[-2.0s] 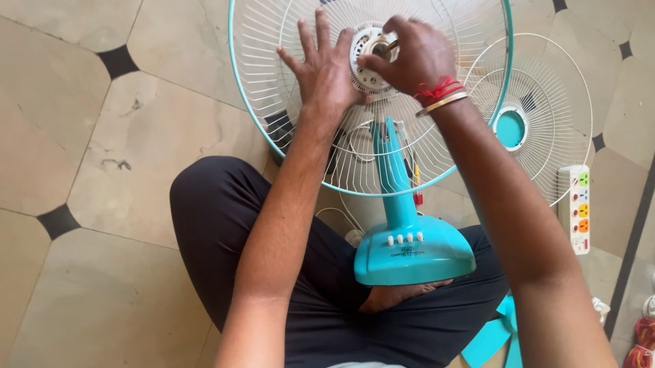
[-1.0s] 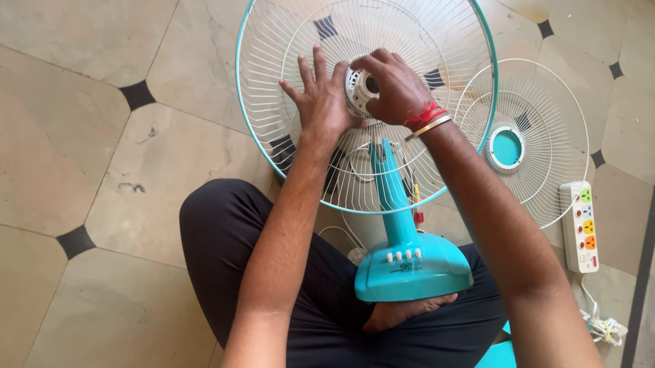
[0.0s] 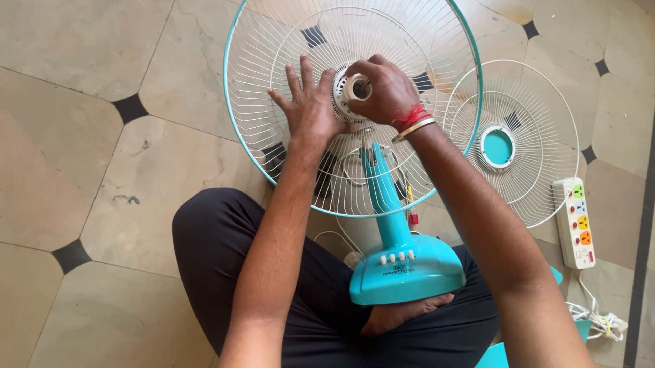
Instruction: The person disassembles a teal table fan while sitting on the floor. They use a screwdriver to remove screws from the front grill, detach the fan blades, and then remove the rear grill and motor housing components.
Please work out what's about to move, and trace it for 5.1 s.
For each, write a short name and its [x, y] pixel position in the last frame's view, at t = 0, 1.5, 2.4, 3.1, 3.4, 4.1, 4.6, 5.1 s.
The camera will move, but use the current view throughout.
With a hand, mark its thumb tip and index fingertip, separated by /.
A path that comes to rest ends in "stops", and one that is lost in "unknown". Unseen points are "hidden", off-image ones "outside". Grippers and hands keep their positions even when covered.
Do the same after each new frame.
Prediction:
white plastic ring nut: [358, 89] [354, 87] [352, 87] [452, 120] [414, 207] [411, 224] stops
wire fan grill with teal rim: [354, 92] [350, 91] [346, 92] [335, 95] [331, 97] [336, 93] [353, 89] [354, 89]
left hand: [355, 133]/[331, 71] [353, 132]/[327, 70] [349, 133]/[324, 72] [336, 135]/[308, 74] [330, 139]/[302, 79] [325, 127]/[302, 75] [290, 76]/[251, 33] [242, 58]/[200, 28]
right hand: [349, 104]/[352, 74] [345, 105]/[350, 71] [340, 105]/[355, 70] [435, 139]/[454, 112] [405, 212]/[415, 194] [406, 202]/[417, 185] [430, 129]/[443, 122] [440, 123]/[470, 101]

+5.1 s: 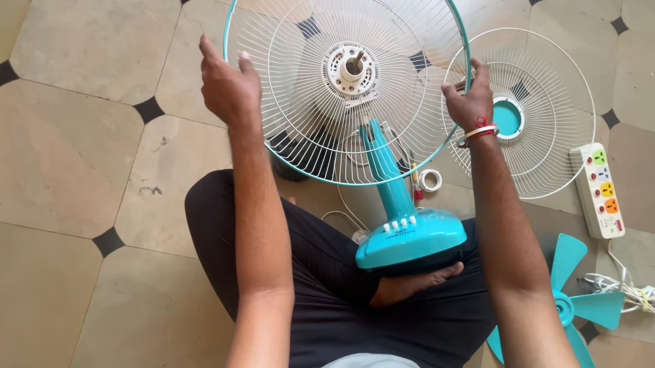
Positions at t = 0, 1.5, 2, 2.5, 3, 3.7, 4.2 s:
wire fan grill with teal rim: [350, 67] [438, 92] [523, 140] [503, 131] [500, 128] [491, 132] [511, 110]
left hand: [244, 59]/[206, 40] [280, 47]/[286, 35] [423, 78]/[425, 62] [429, 88]/[430, 73] [425, 83]/[427, 75] [413, 86]/[414, 82] [340, 167]/[327, 156]
right hand: [447, 85]/[476, 57] [550, 165]/[599, 125] [598, 218]/[618, 198] [559, 190]/[575, 178] [553, 186]/[567, 176] [548, 187]/[564, 180] [520, 155]/[529, 144]

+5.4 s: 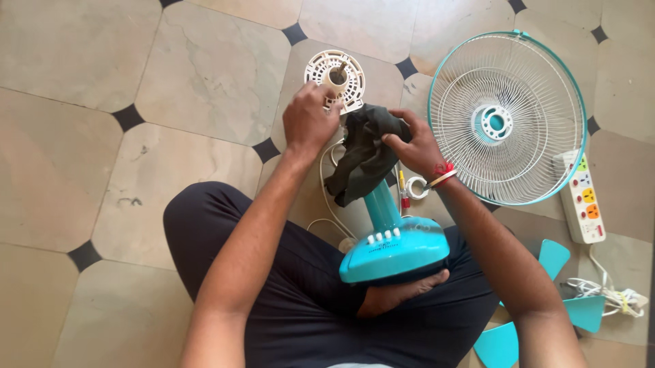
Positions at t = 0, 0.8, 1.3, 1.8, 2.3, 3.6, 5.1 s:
teal table fan body with white motor: [377, 198] [382, 169] [384, 169] [384, 171] [384, 171] [383, 171] [379, 161]
dark cleaning cloth: [365, 153] [361, 102] [368, 105] [367, 99] [359, 101] [358, 109] [356, 126]
left hand: [341, 104]/[334, 101] [354, 104]/[337, 63] [358, 103]/[340, 63] [360, 101]/[342, 63] [361, 104]/[344, 66] [360, 101]/[343, 65] [342, 74]/[343, 67]
right hand: [386, 136]/[387, 117] [361, 81]/[363, 61] [362, 76]/[357, 62] [378, 78]/[379, 68] [362, 74]/[365, 56] [363, 86]/[362, 71] [352, 100]/[355, 87]

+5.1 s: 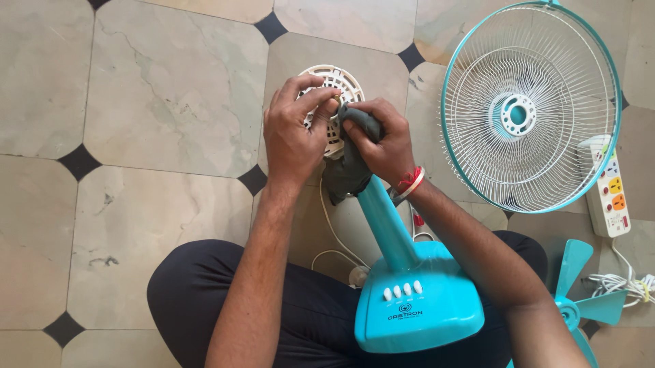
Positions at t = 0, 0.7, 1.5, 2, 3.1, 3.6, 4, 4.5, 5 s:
dark cleaning cloth: [351, 158] [349, 162] [334, 165] [328, 167] [347, 174] [333, 182] [343, 191] [342, 195] [331, 200]
left hand: [336, 101]/[337, 91] [314, 113]/[306, 72] [314, 117]/[310, 68] [309, 120]/[302, 68] [301, 114]/[291, 66] [312, 119]/[291, 67] [312, 118]/[292, 68] [312, 123]/[291, 70] [308, 117]/[292, 65]
right hand: [346, 125]/[350, 108] [356, 125]/[354, 103] [335, 135]/[319, 118] [318, 127]/[312, 111] [353, 151]/[347, 132] [334, 154]/[326, 140] [347, 158]/[339, 136] [340, 170]/[325, 145] [325, 178]/[318, 159]

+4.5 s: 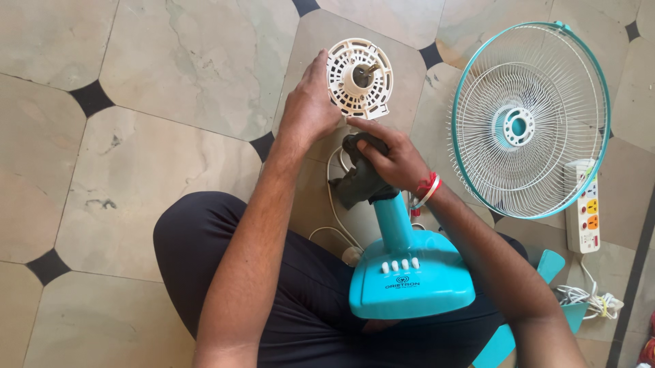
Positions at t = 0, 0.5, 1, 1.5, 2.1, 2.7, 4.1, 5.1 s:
teal table fan body with white motor: [390, 208] [392, 206] [386, 202] [385, 197] [378, 199] [377, 217] [408, 261] [430, 302]
dark cleaning cloth: [361, 172] [353, 172] [352, 155] [373, 141] [360, 154] [336, 189] [471, 307] [449, 287]
left hand: [334, 104]/[320, 49] [332, 96]/[323, 44] [330, 90]/[323, 43] [329, 88]/[322, 42] [321, 86]/[311, 43] [355, 96]/[344, 61] [370, 175]/[439, 172] outside
right hand: [361, 147]/[350, 121] [349, 151]/[345, 132] [350, 129]/[347, 116] [384, 92]/[383, 78] [363, 134]/[360, 109] [339, 185]/[321, 172] [517, 298]/[525, 289] [511, 266]/[487, 245]

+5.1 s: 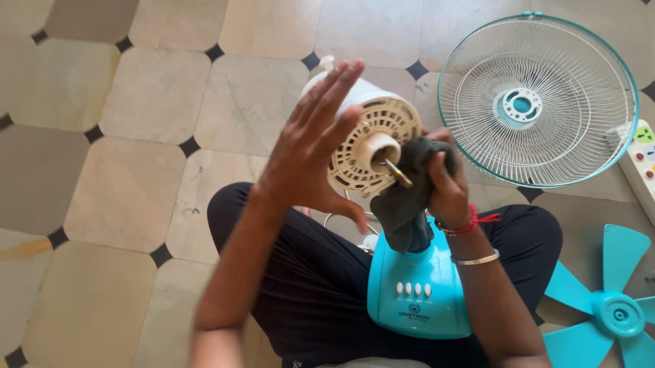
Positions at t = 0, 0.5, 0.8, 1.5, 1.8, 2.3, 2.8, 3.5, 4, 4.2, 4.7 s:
teal table fan body with white motor: [401, 210] [415, 209] [427, 208] [429, 206] [430, 207] [418, 209] [406, 204] [397, 199] [399, 199] [401, 198] [422, 197]
dark cleaning cloth: [411, 192] [421, 197] [436, 195] [456, 154] [440, 169] [431, 174] [420, 167] [468, 193] [430, 174] [446, 198] [440, 187]
left hand: [367, 234]/[343, 115] [374, 183]/[391, 95] [379, 188]/[400, 102] [386, 193]/[411, 104] [384, 195]/[409, 106] [384, 202]/[414, 109] [384, 207]/[415, 110] [379, 210]/[415, 115] [376, 207]/[413, 113] [376, 204]/[410, 111] [382, 202]/[413, 116]
right hand: [441, 152]/[427, 150] [438, 157]/[430, 153] [429, 151]/[452, 143] [425, 136]/[431, 119] [427, 155]/[421, 134] [417, 180]/[409, 153] [424, 189]/[397, 165] [457, 180]/[444, 147] [443, 183]/[433, 151] [445, 184]/[425, 153] [438, 186]/[432, 156]

